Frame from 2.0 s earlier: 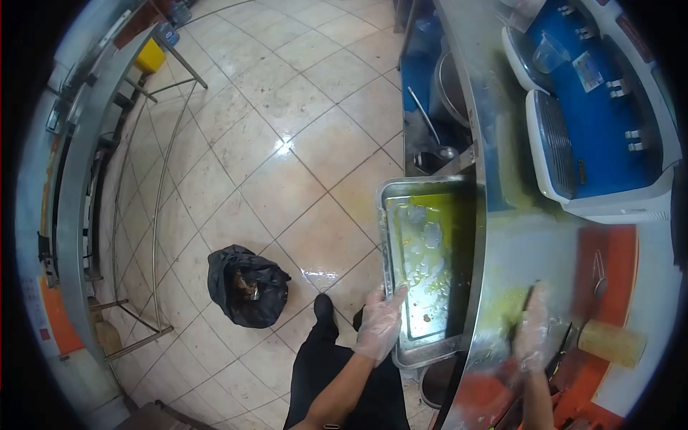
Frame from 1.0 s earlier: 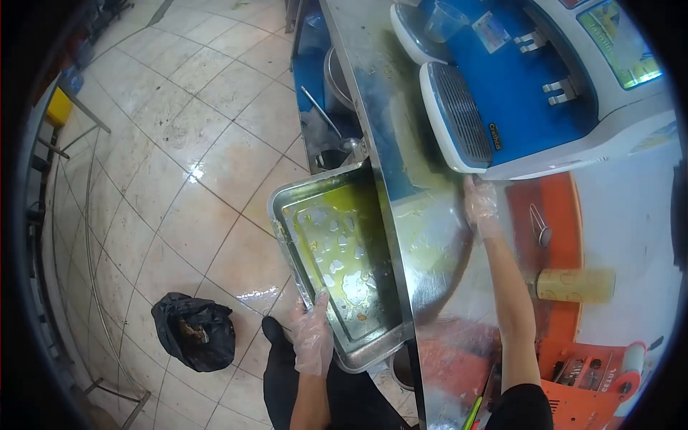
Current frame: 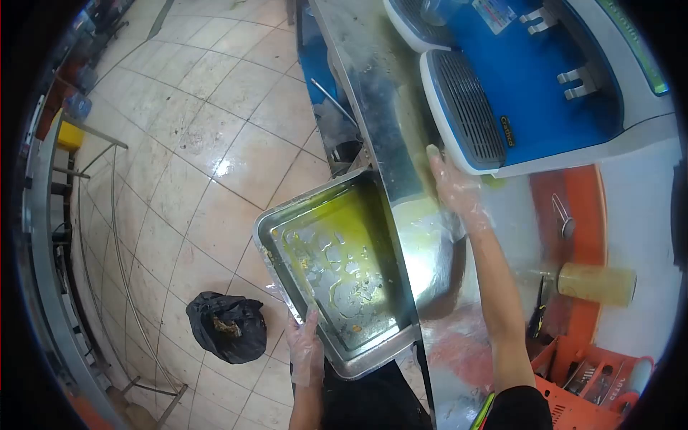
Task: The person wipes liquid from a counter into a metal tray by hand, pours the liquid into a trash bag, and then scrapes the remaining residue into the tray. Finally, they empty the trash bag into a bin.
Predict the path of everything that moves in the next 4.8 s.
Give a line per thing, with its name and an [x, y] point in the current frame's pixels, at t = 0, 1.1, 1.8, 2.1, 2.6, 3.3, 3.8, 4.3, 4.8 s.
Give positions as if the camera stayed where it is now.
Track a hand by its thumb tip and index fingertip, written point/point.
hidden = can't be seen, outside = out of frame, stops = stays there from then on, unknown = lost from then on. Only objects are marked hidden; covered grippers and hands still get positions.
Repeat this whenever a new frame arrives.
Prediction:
rectangular metal tray: [338, 271] [338, 275] [339, 268] [340, 262] [334, 255] [340, 256] stops
left hand: [315, 310]/[306, 301] [315, 306]/[309, 294] [318, 304]/[310, 295] [314, 304]/[305, 297] [305, 294]/[299, 290] [313, 300]/[303, 292] [320, 299]/[310, 296] stops
right hand: [429, 160]/[445, 141] [469, 198]/[484, 172] [442, 329]/[473, 302] [436, 261]/[477, 241] [401, 165]/[427, 125] [506, 183]/[522, 164] [462, 202]/[482, 165] [411, 253]/[421, 196] [409, 171]/[425, 130]

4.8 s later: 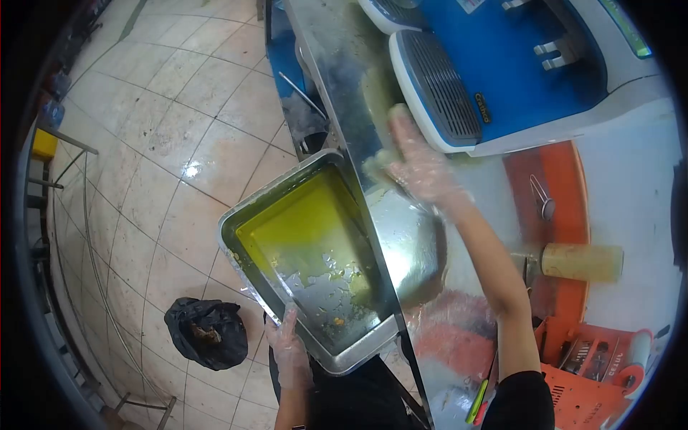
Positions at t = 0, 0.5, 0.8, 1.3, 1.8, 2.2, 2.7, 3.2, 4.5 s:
rectangular metal tray: [312, 261] [317, 260] [314, 260] [311, 262] [314, 259] [320, 258] [329, 265] [319, 263] [289, 237]
left hand: [294, 308]/[279, 300] [294, 309]/[281, 300] [297, 311]/[282, 302] [294, 308]/[281, 301] [294, 310]/[278, 301] [301, 312]/[284, 298] [303, 319]/[293, 304] [295, 317]/[280, 302] [258, 281]/[250, 277]
right hand: [382, 164]/[399, 118] [458, 217]/[470, 183] [473, 158]/[479, 142] [379, 260]/[386, 199] [476, 256]/[496, 211] [373, 331]/[383, 262] [495, 294]/[522, 263] [381, 274]/[404, 231] [382, 202]/[415, 162]

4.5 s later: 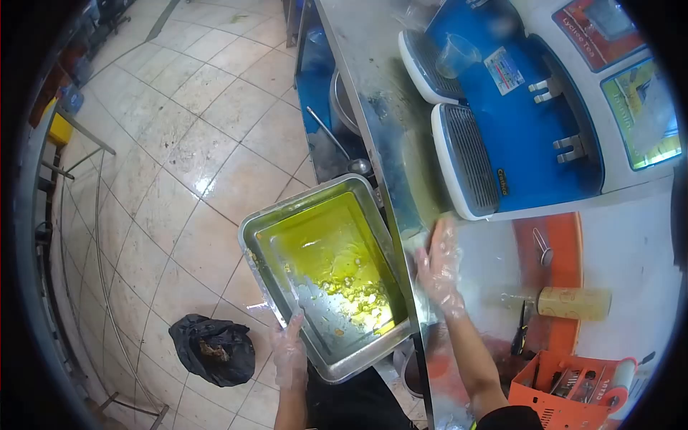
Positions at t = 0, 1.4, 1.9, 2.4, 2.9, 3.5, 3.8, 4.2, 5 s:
rectangular metal tray: [328, 276] [292, 131] [293, 130] [291, 98] [295, 74] [291, 52] [292, 42] stops
left hand: [299, 313]/[288, 308] [253, 140]/[242, 157] [250, 139]/[238, 158] [256, 105]/[250, 119] [263, 75]/[256, 86] [261, 51]/[252, 64] [265, 39]/[258, 51] [270, 37]/[265, 47] [274, 38]/[270, 51]
right hand: [410, 253]/[439, 219] [363, 120]/[380, 103] [409, 106]/[418, 111] [386, 46]/[406, 48] [330, 41]/[324, 33] [422, 34]/[440, 55] [415, 26]/[418, 37] [320, 11]/[317, 12] [314, 16]/[315, 9]

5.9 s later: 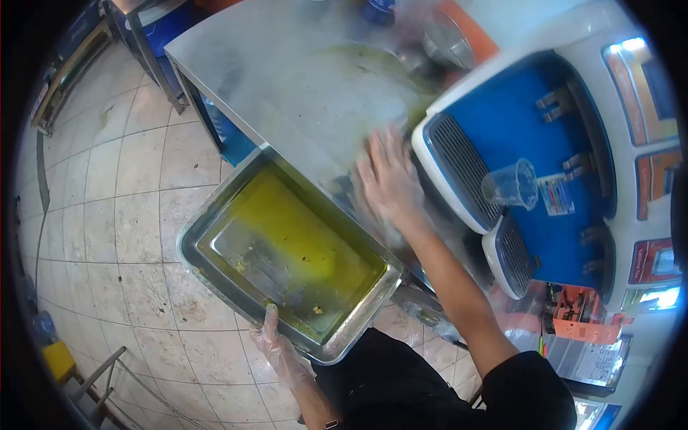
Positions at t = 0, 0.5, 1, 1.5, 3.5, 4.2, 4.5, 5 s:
rectangular metal tray: [290, 254] [303, 271] [317, 299] [380, 339] [450, 360] [452, 360] [454, 365] [456, 365]
left hand: [273, 311]/[262, 305] [285, 327]/[279, 321] [308, 344]/[295, 337] [375, 381]/[361, 368] [456, 387]/[440, 385] [452, 385]/[438, 383] [455, 386]/[439, 385] [457, 387]/[448, 384]
right hand: [363, 163]/[378, 131] [372, 111]/[390, 97] [404, 327]/[392, 309] [523, 298]/[532, 284] [517, 266]/[513, 254] [509, 353]/[502, 346] [526, 287]/[529, 272] [513, 343]/[510, 330]

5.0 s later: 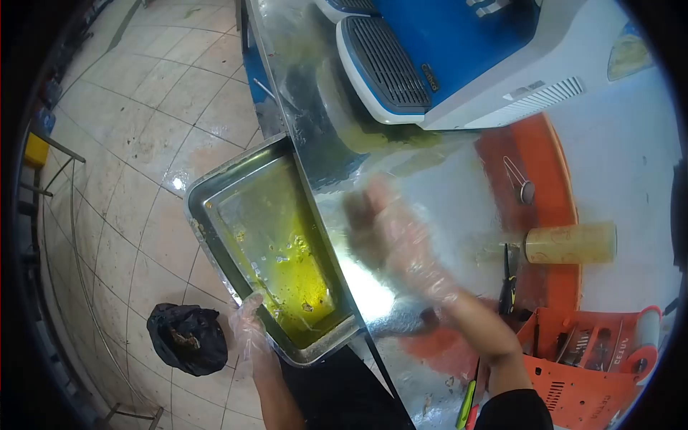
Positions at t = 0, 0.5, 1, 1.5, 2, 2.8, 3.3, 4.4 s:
rectangular metal tray: [277, 247] [277, 250] [275, 253] [276, 253] [275, 253] [266, 242] [242, 215] [241, 187]
left hand: [257, 293]/[252, 284] [261, 297]/[251, 286] [261, 294]/[249, 286] [261, 297]/[249, 287] [262, 296]/[251, 283] [252, 292]/[247, 281] [220, 260]/[217, 252] [201, 231]/[207, 229]
right hand: [383, 222]/[380, 185] [407, 139]/[418, 131] [360, 112]/[370, 92] [332, 210]/[323, 182] [320, 239]/[313, 191] [308, 171]/[292, 153] [329, 50]/[348, 51] [451, 144]/[466, 130]

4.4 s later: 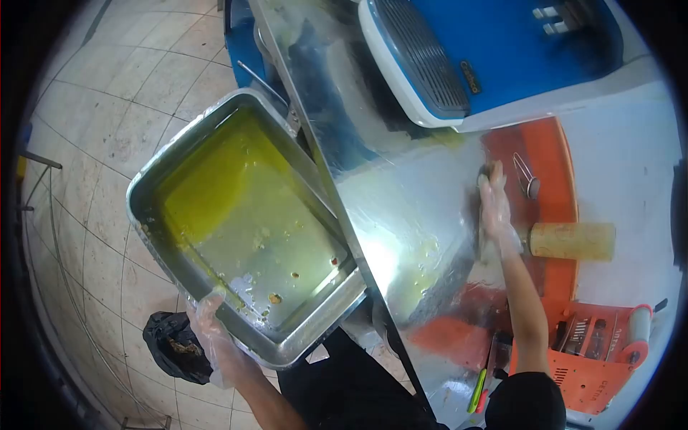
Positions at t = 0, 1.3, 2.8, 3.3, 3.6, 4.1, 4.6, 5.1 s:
rectangular metal tray: [249, 226] [229, 216] [246, 222] [258, 240] [266, 252] [282, 273] [269, 290] [272, 285]
left hand: [211, 291]/[215, 279] [201, 289]/[207, 279] [244, 299]/[245, 296] unknown
right hand: [483, 173]/[496, 155] [327, 87]/[320, 59] [446, 116]/[423, 92] unknown

